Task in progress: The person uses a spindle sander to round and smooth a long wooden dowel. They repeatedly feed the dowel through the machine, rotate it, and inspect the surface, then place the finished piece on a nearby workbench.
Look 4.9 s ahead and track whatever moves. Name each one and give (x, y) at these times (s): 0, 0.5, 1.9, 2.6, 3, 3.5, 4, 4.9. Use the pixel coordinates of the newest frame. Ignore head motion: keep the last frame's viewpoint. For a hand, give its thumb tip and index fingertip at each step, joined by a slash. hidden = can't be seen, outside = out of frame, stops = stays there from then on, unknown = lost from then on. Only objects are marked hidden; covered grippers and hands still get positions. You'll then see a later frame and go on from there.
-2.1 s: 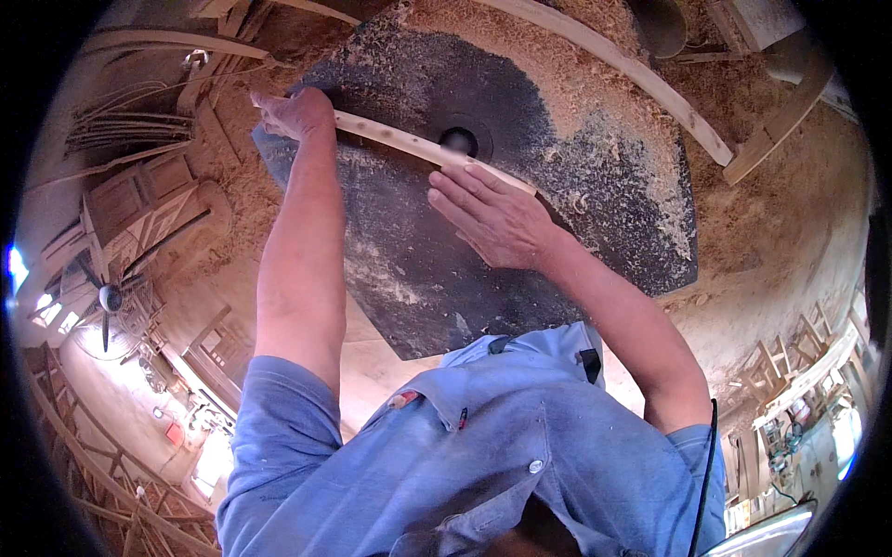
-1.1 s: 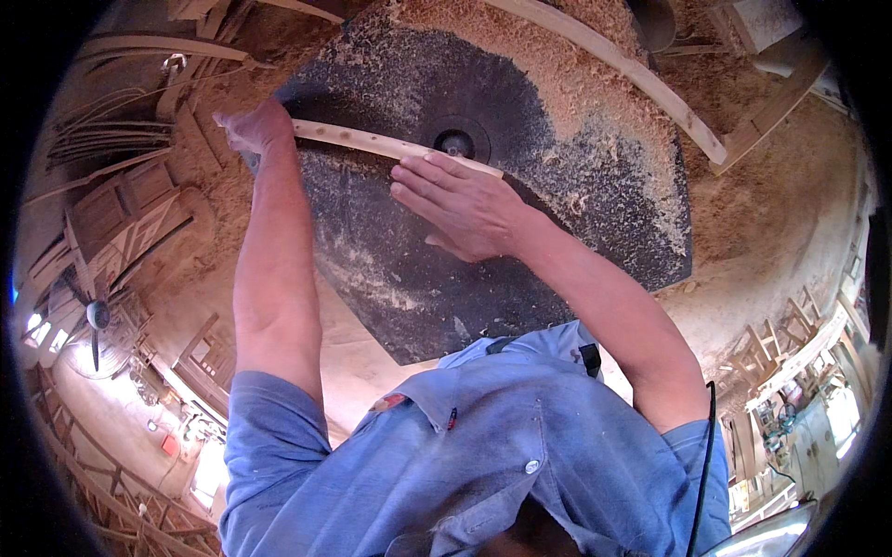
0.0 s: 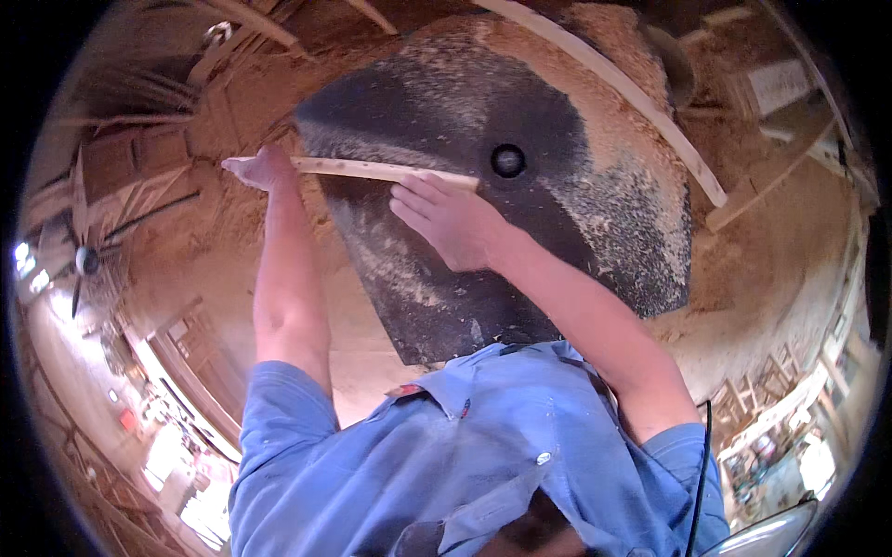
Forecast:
long pale curved wooden dowel: (355, 168) (321, 253) (573, 289) (554, 277) (552, 271) (550, 266) (547, 261) (537, 251)
left hand: (267, 136)/(231, 152) (185, 234)/(178, 271) (599, 340)/(609, 334) (538, 247)/(510, 226) (540, 241)/(515, 219) (548, 248)/(523, 225) (544, 240)/(517, 218) unknown
right hand: (437, 237)/(405, 200) (492, 306)/(477, 263) (638, 368)/(647, 346) (593, 360)/(600, 344) (587, 356)/(596, 348) (588, 352)/(592, 347) stops

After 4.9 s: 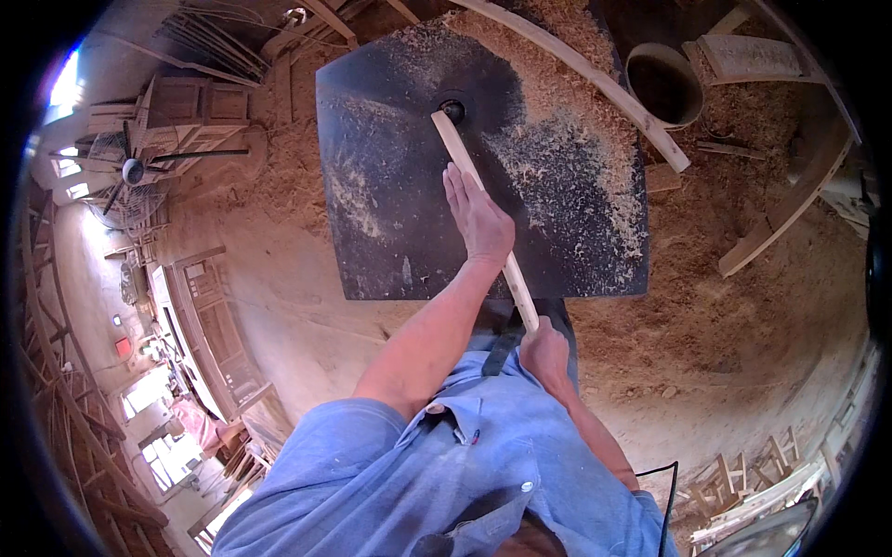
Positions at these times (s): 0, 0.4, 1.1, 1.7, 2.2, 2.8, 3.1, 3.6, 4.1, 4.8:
long pale curved wooden dowel: (492, 220) (491, 214) (489, 211) (487, 196) (483, 182) (466, 163) (466, 160) (461, 149) (448, 134) (445, 128)
right hand: (532, 334)/(536, 331) (528, 324)/(536, 316) (523, 317)/(537, 294) (523, 303)/(532, 277) (521, 289)/(529, 262) (523, 292)/(531, 266) (523, 291)/(531, 263) (522, 270)/(528, 242) (515, 249)/(518, 217) (499, 222)/(502, 191)

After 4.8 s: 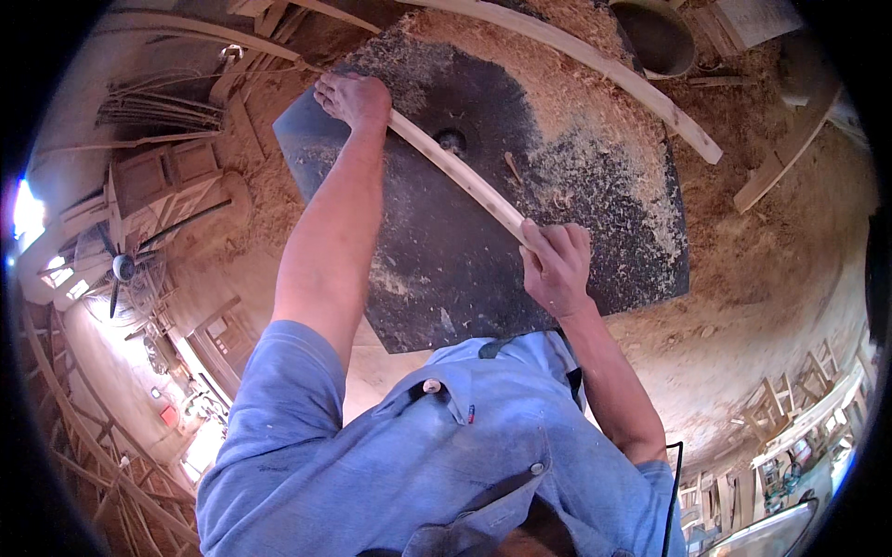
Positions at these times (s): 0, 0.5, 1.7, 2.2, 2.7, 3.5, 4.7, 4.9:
long pale curved wooden dowel: (440, 156) (436, 153) (433, 152) (416, 145) (402, 142) (382, 137) (344, 144) (307, 180)
left hand: (352, 74)/(319, 76) (371, 84)/(326, 74) (342, 85)/(300, 80) (326, 87)/(283, 88) (316, 89)/(271, 94) (302, 89)/(258, 100) (269, 121)/(240, 134) (240, 168)/(224, 175)
right hand: (529, 252)/(528, 223) (521, 258)/(512, 229) (482, 259)/(465, 214) (465, 246)/(448, 198) (448, 235)/(429, 186) (427, 225)/(407, 178) (386, 206)/(359, 169) (375, 202)/(351, 171)

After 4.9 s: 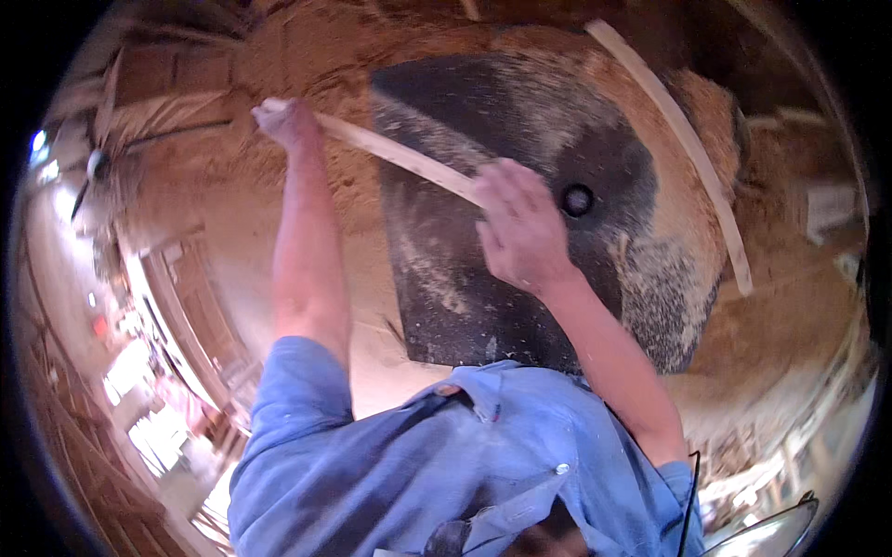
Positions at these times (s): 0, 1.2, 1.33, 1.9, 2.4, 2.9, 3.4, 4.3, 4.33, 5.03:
long pale curved wooden dowel: (390, 150) (472, 331) (493, 355) (592, 330) (741, 264) (828, 219) (826, 139) (825, 147) stops
thin curved wooden slat: hidden hidden hidden hidden hidden hidden hidden (842, 145) (838, 142) (815, 111)
left hand: (293, 95)/(269, 96) (379, 429)/(376, 382) (413, 447)/(412, 403) (600, 409)/(608, 376) (674, 384)/(682, 352) (675, 333)/(673, 305) (694, 349)/(687, 329) (649, 385)/(640, 367) (650, 385)/(640, 367) (675, 383)/(665, 367)
right hand: (487, 221)/(482, 181) (581, 450)/(584, 428) (587, 467)/(586, 444) (614, 452)/(604, 429) (667, 388)/(671, 383) (809, 299)/(813, 303) (837, 221)/(840, 209) (847, 225)/(853, 213) (845, 217)/(852, 206) (813, 149)/(811, 126)

